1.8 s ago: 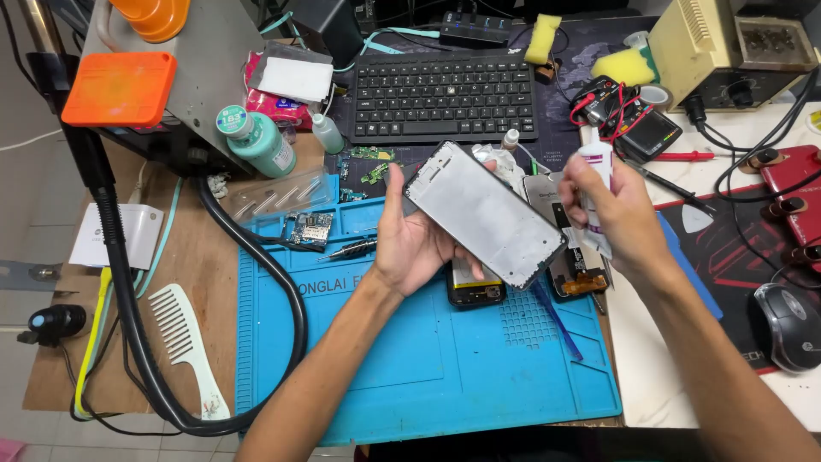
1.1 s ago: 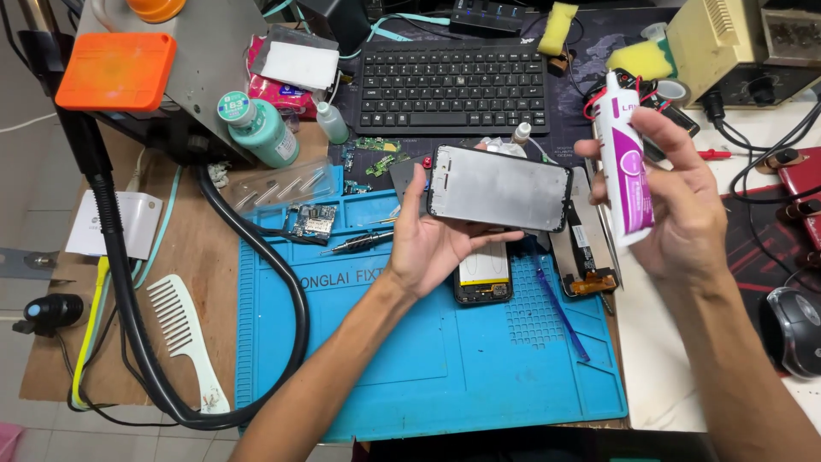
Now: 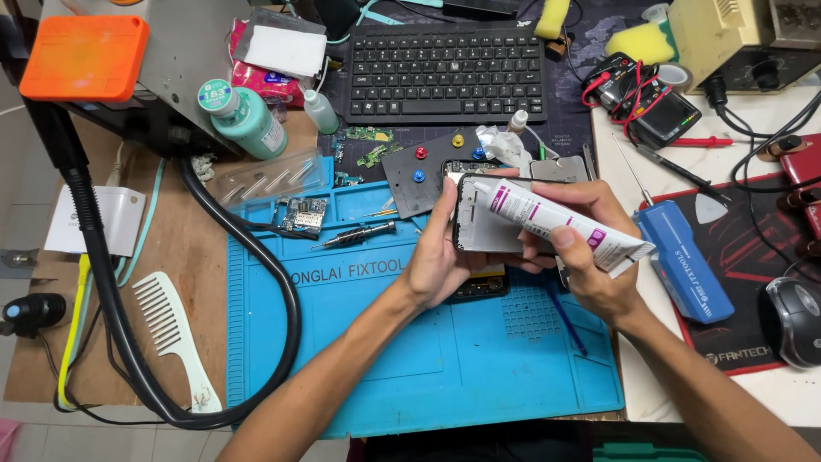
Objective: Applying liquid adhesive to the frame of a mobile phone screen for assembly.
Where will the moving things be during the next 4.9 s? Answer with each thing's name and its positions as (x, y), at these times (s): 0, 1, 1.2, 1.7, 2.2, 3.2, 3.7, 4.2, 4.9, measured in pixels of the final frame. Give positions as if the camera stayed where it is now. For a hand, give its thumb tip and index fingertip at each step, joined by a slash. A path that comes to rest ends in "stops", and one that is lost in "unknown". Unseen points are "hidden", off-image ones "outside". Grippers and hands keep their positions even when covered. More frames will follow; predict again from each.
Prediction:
silver phone frame with black rim: (516, 223) (518, 227) (518, 227) (518, 227) (518, 227) (514, 202) (516, 209) (515, 202) (515, 197)
white and purple glue tube: (558, 223) (555, 224) (555, 223) (550, 223) (550, 223) (547, 229) (536, 246) (533, 238) (531, 239)
left hand: (444, 183)/(522, 176) (449, 187)/(525, 182) (447, 186)/(525, 180) (447, 185)/(522, 180) (449, 186)/(524, 182) (437, 181)/(528, 217) (436, 186)/(525, 220) (434, 185)/(523, 225) (432, 168)/(531, 219)
right hand: (550, 232)/(536, 191) (550, 228)/(535, 191) (549, 228)/(534, 190) (548, 226)/(534, 190) (548, 225)/(532, 189) (541, 239)/(531, 197) (530, 246)/(520, 211) (531, 237)/(516, 207) (527, 240)/(511, 210)

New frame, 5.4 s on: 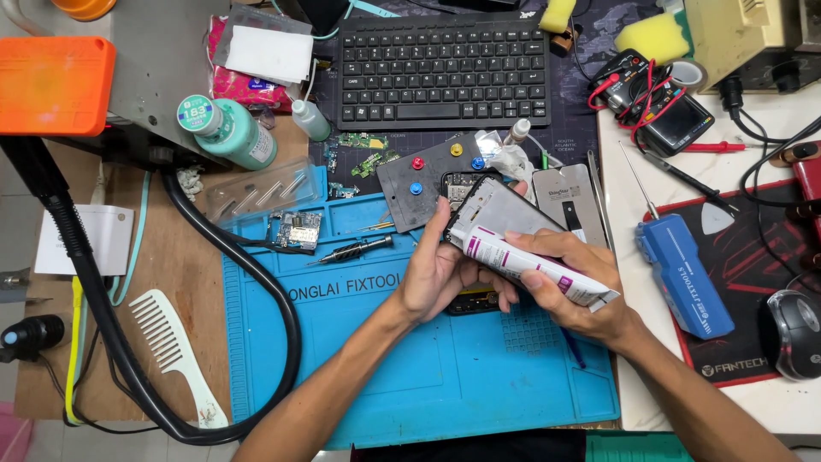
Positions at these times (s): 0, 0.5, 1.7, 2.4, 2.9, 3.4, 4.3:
silver phone frame with black rim: (516, 227) (519, 218) (495, 193) stops
white and purple glue tube: (535, 266) (559, 243) (533, 181) (535, 179) (533, 181) stops
left hand: (442, 201)/(519, 190) (429, 189)/(532, 217) (421, 120)/(532, 126) (422, 127)/(532, 131) stops
right hand: (529, 274)/(521, 239) (553, 247)/(537, 208) (523, 184)/(513, 150) (524, 182)/(518, 153) (524, 183)/(516, 154) (523, 183)/(517, 156) (520, 186)/(509, 156)

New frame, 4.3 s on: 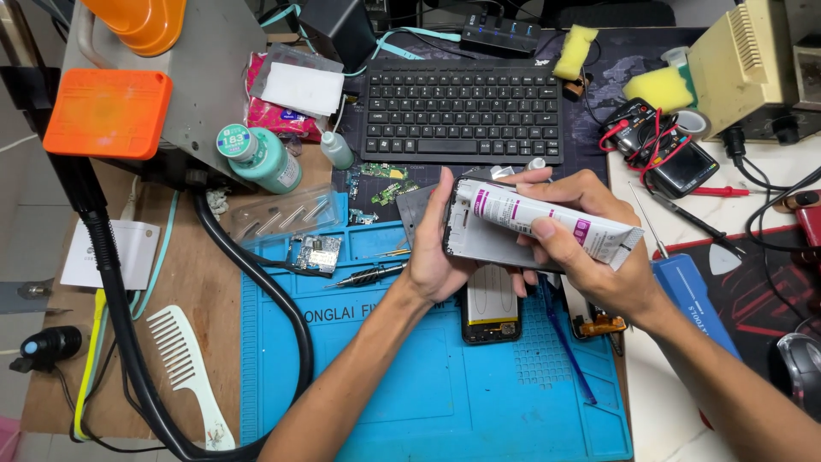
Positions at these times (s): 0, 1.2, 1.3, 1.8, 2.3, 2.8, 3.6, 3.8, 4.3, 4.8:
white and purple glue tube: (549, 222) (549, 224) (550, 229) (542, 254) (534, 257) (535, 252) (538, 248) (539, 246) (540, 245) (542, 239)
right hand: (539, 222)/(529, 194) (542, 225)/(530, 198) (541, 232)/(529, 205) (532, 258)/(513, 229) (525, 264)/(505, 235) (526, 256)/(510, 232) (529, 250)/(517, 228) (530, 249)/(518, 225) (530, 247)/(517, 222) (531, 241)/(519, 216)

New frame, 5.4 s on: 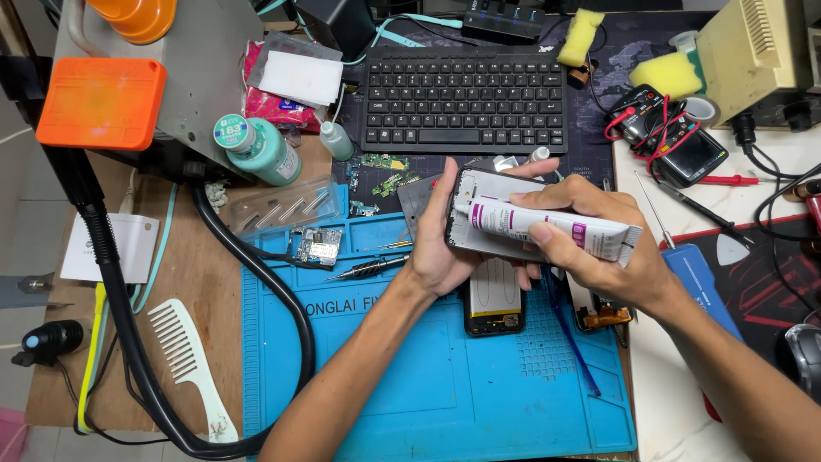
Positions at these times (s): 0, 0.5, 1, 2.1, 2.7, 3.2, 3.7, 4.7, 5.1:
white and purple glue tube: (548, 227) (552, 218) (556, 210) (556, 213) (556, 214) (554, 218) (552, 221) (551, 220) (556, 212)
right hand: (539, 230)/(524, 205) (542, 223)/(529, 195) (545, 212)/(538, 193) (545, 213)/(534, 191) (545, 213)/(534, 193) (542, 219)/(530, 197) (542, 222)/(531, 199) (540, 223)/(529, 199) (543, 213)/(533, 191)

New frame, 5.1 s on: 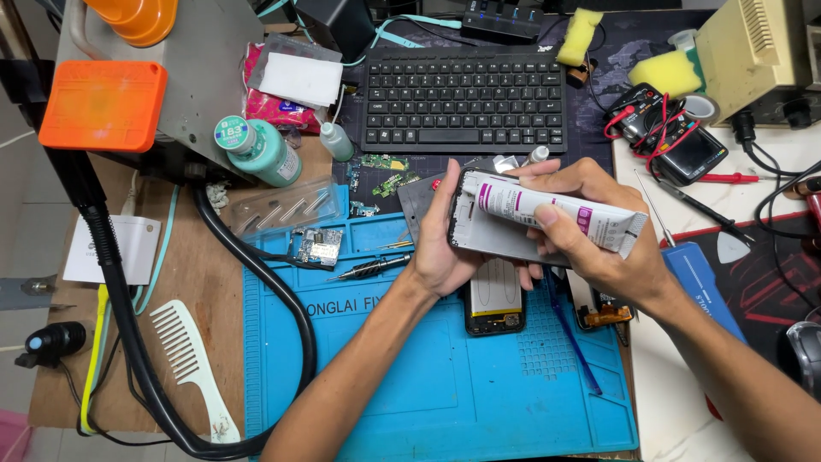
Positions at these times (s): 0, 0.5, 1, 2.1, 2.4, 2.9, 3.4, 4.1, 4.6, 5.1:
silver phone frame with black rim: (521, 227) (526, 213) (505, 178) (502, 182) (502, 182) (502, 181) (502, 182) (511, 193) (507, 204) (508, 206)
white and purple glue tube: (554, 212) (587, 189) (550, 220) (515, 254) (516, 254) (517, 251) (519, 249) (593, 176) (584, 184) (585, 182)
left hand: (454, 158)/(558, 167) (446, 160)/(547, 193) (450, 191)/(488, 123) (463, 174)/(495, 174) (463, 173)/(496, 172) (462, 172)/(497, 173) (464, 171)/(498, 173) (472, 174)/(500, 152) (477, 171)/(545, 182) (480, 175)/(548, 187)
right hand: (542, 213)/(531, 190) (573, 180)/(569, 161) (536, 224)/(529, 196) (503, 261)/(494, 236) (503, 260)/(492, 235) (505, 257)/(494, 234) (508, 255)/(496, 231) (580, 174)/(589, 147) (574, 181)/(583, 154) (572, 181)/(578, 153)

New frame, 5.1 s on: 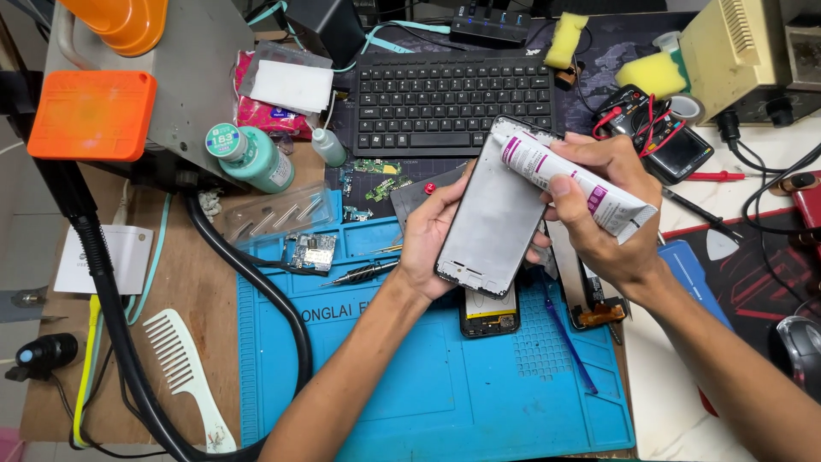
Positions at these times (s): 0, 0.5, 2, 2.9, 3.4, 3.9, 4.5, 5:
white and purple glue tube: (572, 182) (573, 185) (575, 187) (572, 191) (571, 191) (548, 229) (510, 264) (511, 259)
left hand: (469, 177)/(537, 187) (469, 177)/(535, 186) (469, 176)/(537, 190) (469, 176)/(535, 185) (468, 175)/(536, 188) (454, 169)/(490, 162) stops
right hand: (559, 181)/(564, 154) (560, 181)/(565, 157) (561, 181)/(563, 157) (556, 187)/(557, 163) (558, 187)/(555, 164) (531, 235)/(529, 209) (494, 270)/(493, 254) (495, 265)/(496, 251)

